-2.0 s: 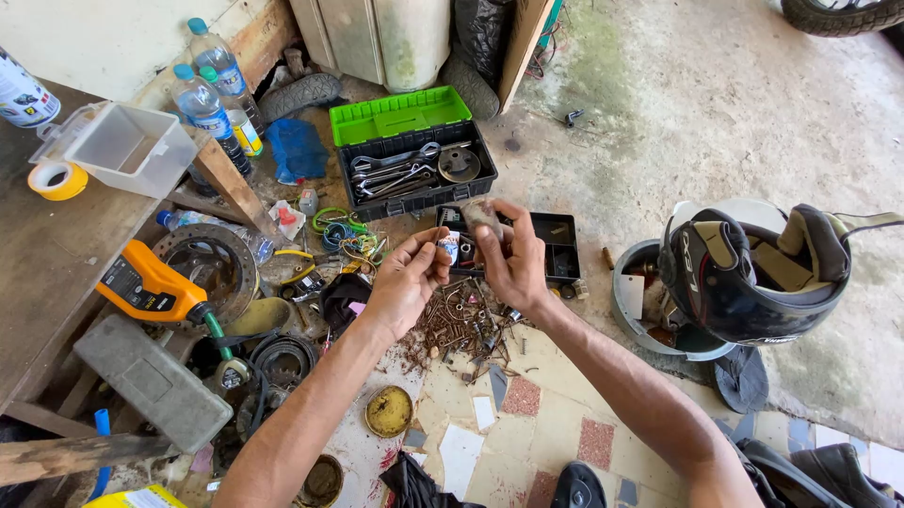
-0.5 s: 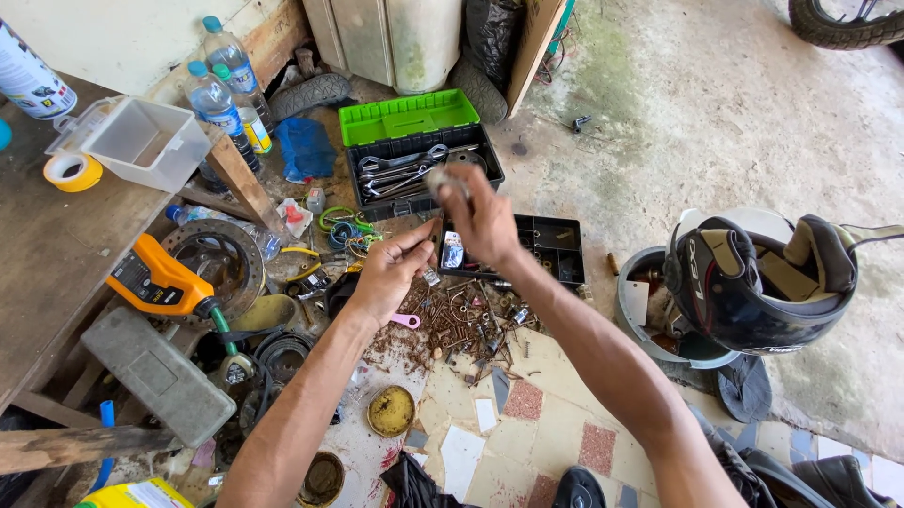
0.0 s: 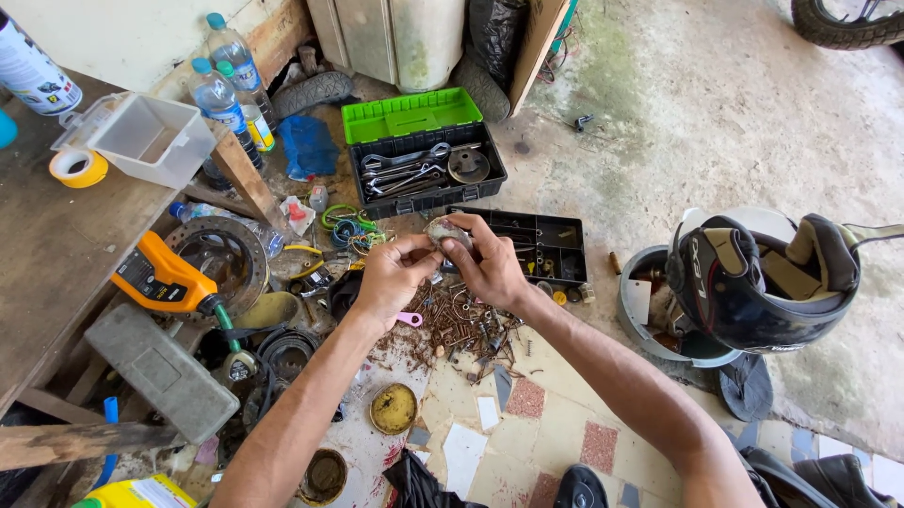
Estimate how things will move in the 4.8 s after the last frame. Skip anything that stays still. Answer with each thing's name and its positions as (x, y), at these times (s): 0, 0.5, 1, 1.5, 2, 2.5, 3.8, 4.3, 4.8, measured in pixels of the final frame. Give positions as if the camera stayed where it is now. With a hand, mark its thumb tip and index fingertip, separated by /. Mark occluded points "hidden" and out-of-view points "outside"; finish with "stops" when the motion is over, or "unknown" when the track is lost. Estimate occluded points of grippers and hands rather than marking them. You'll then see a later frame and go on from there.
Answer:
grey abrasive stone: (448, 233) (512, 152) (445, 239) (447, 305) stops
small dark cloth: (345, 292) (345, 292) (345, 292) (345, 292) (345, 292) (351, 284) (497, 245) (516, 231) (496, 221)
thin rusty nail: (432, 250) (450, 256) (418, 233) (362, 271) hidden hidden (472, 200) (466, 193) (461, 185)
left hand: (441, 258)/(445, 249) (449, 276)/(453, 260) (415, 255)/(418, 243) (359, 283)/(367, 280) (322, 293)/(328, 290) (314, 286)/(318, 285) (470, 219)/(480, 220) (496, 220)/(503, 226) (474, 220)/(471, 201)
right hand: (447, 243)/(451, 216) (515, 158)/(517, 151) (448, 238)/(448, 247) (437, 287)/(438, 283) (371, 293)/(374, 282) (377, 266)/(378, 273) (481, 256)/(483, 201) (514, 214)/(495, 222) (488, 197)/(480, 200)

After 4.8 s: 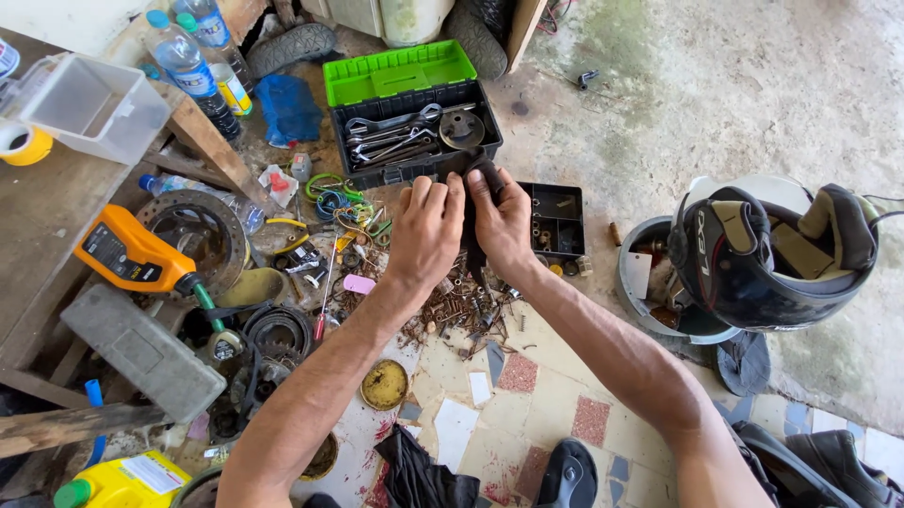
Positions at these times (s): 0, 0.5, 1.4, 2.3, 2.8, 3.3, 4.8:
small dark cloth: (477, 205) (456, 198) (440, 232) (449, 268) (443, 246) (449, 232) (419, 241)
thin rusty nail: (442, 161) (435, 152) hidden hidden hidden hidden (388, 234)
left hand: (457, 199)/(454, 179) (433, 180)/(436, 171) (416, 211)/(407, 202) (423, 273)/(421, 282) (412, 245)/(411, 230) (422, 205)/(420, 204) (388, 238)/(390, 235)
right hand: (472, 174)/(464, 178) (468, 169)/(445, 176) (441, 201)/(424, 192) (431, 262)/(429, 274) (426, 230)/(426, 238) (440, 207)/(421, 200) (408, 239)/(416, 225)

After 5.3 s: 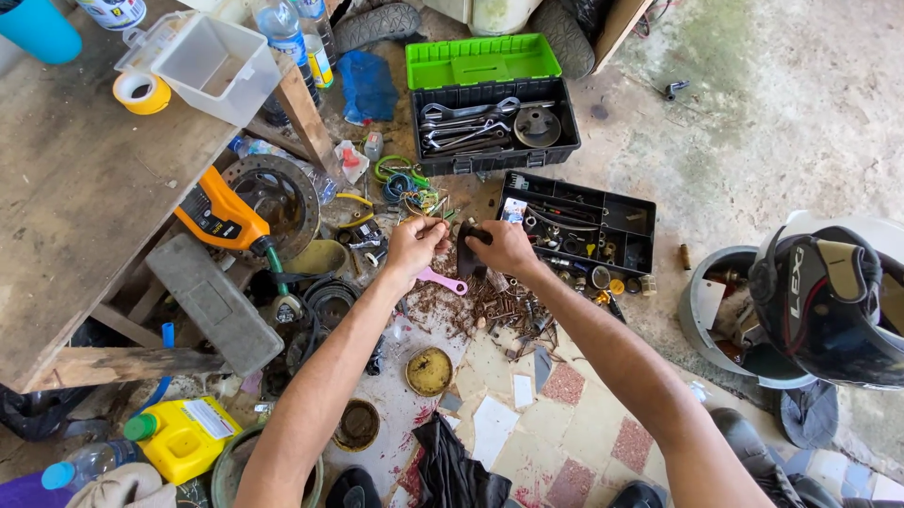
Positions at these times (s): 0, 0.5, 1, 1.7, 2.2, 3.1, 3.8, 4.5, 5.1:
small dark cloth: (470, 248) (445, 282) stops
thin rusty nail: (445, 220) (455, 226) (437, 227) (298, 101) (191, 11) (226, 54) (226, 54) hidden hidden
left hand: (443, 227)/(448, 225) (450, 242)/(454, 238) (431, 235)/(432, 230) (270, 109)/(268, 100) (169, 23)/(161, 7) (198, 32)/(190, 13) (334, 49)/(323, 29) (484, 155)/(478, 138) (505, 239)/(501, 229)
right hand: (469, 240)/(481, 240) (471, 233)/(465, 229) (459, 232)/(448, 221) (325, 95)/(334, 93) (224, 6)/(230, 9) (254, 28)/(259, 23) (383, 60)/(386, 47) (523, 191)/(525, 170) (561, 241)/(566, 227)

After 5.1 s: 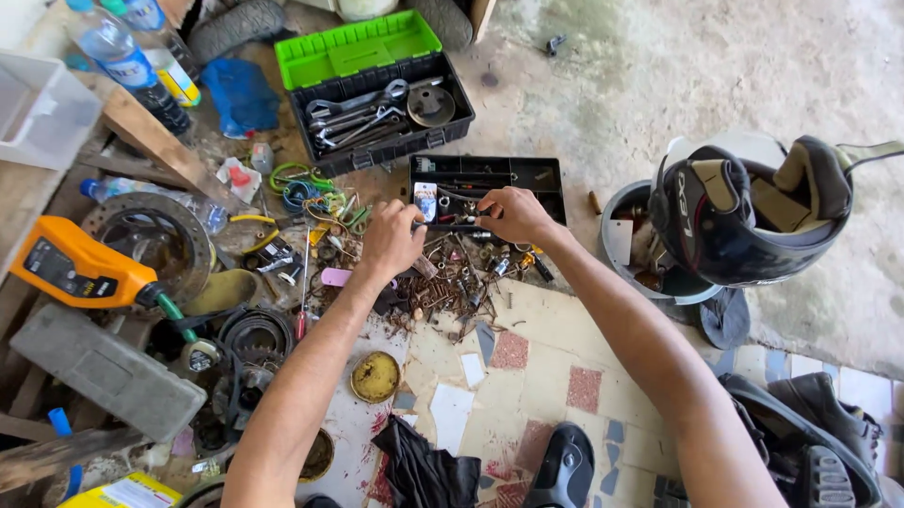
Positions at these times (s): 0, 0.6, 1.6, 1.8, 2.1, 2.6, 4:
small dark cloth: (390, 296) (390, 296) (390, 296) (390, 296) (390, 296) (390, 296) (405, 224)
small metal bolt: hidden hidden (436, 255) (432, 236) (430, 211) (403, 203) (369, 192)
left hand: (426, 231)/(420, 222) (434, 267)/(433, 256) (441, 261)/(431, 257) (437, 241)/(428, 237) (434, 217)/(426, 208) (408, 209)/(394, 205) (372, 190)/(377, 183)
right hand: (479, 222)/(482, 207) (472, 269)/(471, 266) (451, 258)/(451, 255) (445, 225)/(432, 227) (447, 205)/(433, 197) (412, 204)/(406, 196) (418, 198)/(421, 198)

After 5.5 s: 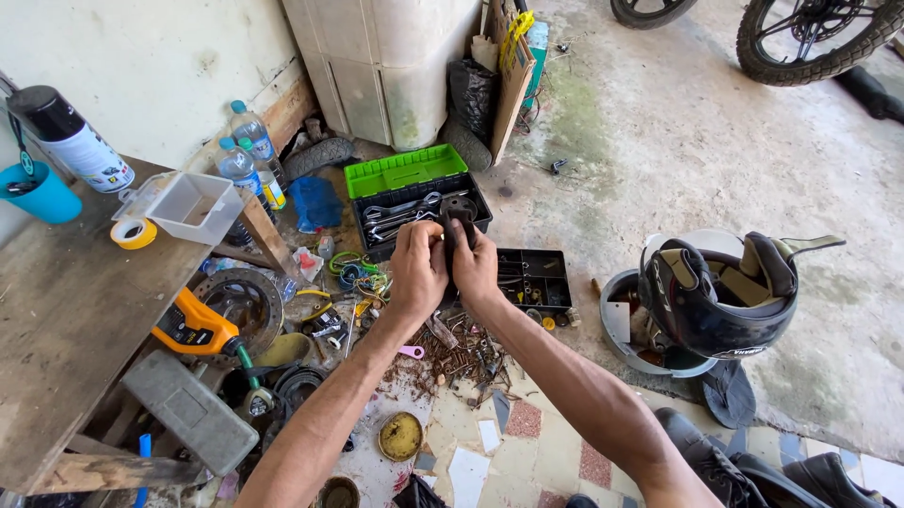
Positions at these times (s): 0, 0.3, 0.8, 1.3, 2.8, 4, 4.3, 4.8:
small dark cloth: (455, 226) (450, 247) (435, 238) (430, 253) (455, 243) (415, 261) (401, 306) (380, 341)
small metal bolt: hidden (438, 228) (427, 219) (417, 210) (446, 227) (388, 235) (364, 276) (356, 307)
left hand: (439, 239)/(436, 230) (442, 231)/(436, 228) (428, 240)/(428, 232) (410, 213)/(420, 216) (444, 233)/(444, 222) (389, 239)/(384, 240) (368, 277)/(361, 279) (362, 313)/(358, 307)
right hand: (455, 224)/(444, 235) (448, 209)/(432, 212) (433, 221)/(422, 221) (431, 227)/(423, 208) (458, 214)/(446, 214) (425, 239)/(417, 233) (400, 296)/(398, 287) (377, 339)/(381, 320)

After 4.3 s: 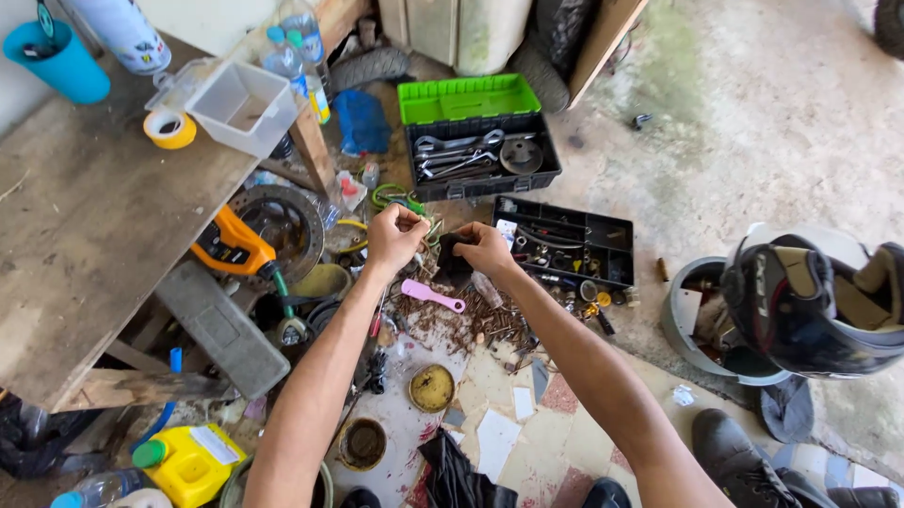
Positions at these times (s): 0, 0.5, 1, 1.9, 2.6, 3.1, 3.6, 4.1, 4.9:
grey abrasive stone: (486, 289) (486, 289) (486, 289) (508, 242) (555, 201) (571, 206) (534, 213) (552, 180) (512, 222)
small dark cloth: (453, 258) (422, 288) (428, 303) hidden hidden hidden hidden hidden hidden
small metal bolt: (422, 220) (404, 249) (434, 258) (469, 224) (497, 208) (530, 189) (537, 196) (535, 209) (499, 210)
left hand: (427, 222)/(419, 223) (409, 257)/(406, 249) (438, 265)/(437, 260) (468, 229)/(472, 223) (555, 221)/(556, 212) (529, 200)/(527, 194) (529, 205)/(529, 196) (523, 212)/(521, 203) (500, 216)/(489, 214)
right hand: (455, 248)/(454, 237) (421, 287)/(427, 266) (485, 270)/(486, 265) (507, 265)/(510, 260) (564, 207)/(564, 230) (580, 209)/(571, 234) (543, 213)/(542, 238) (569, 178)/(549, 213) (525, 224)/(523, 238)

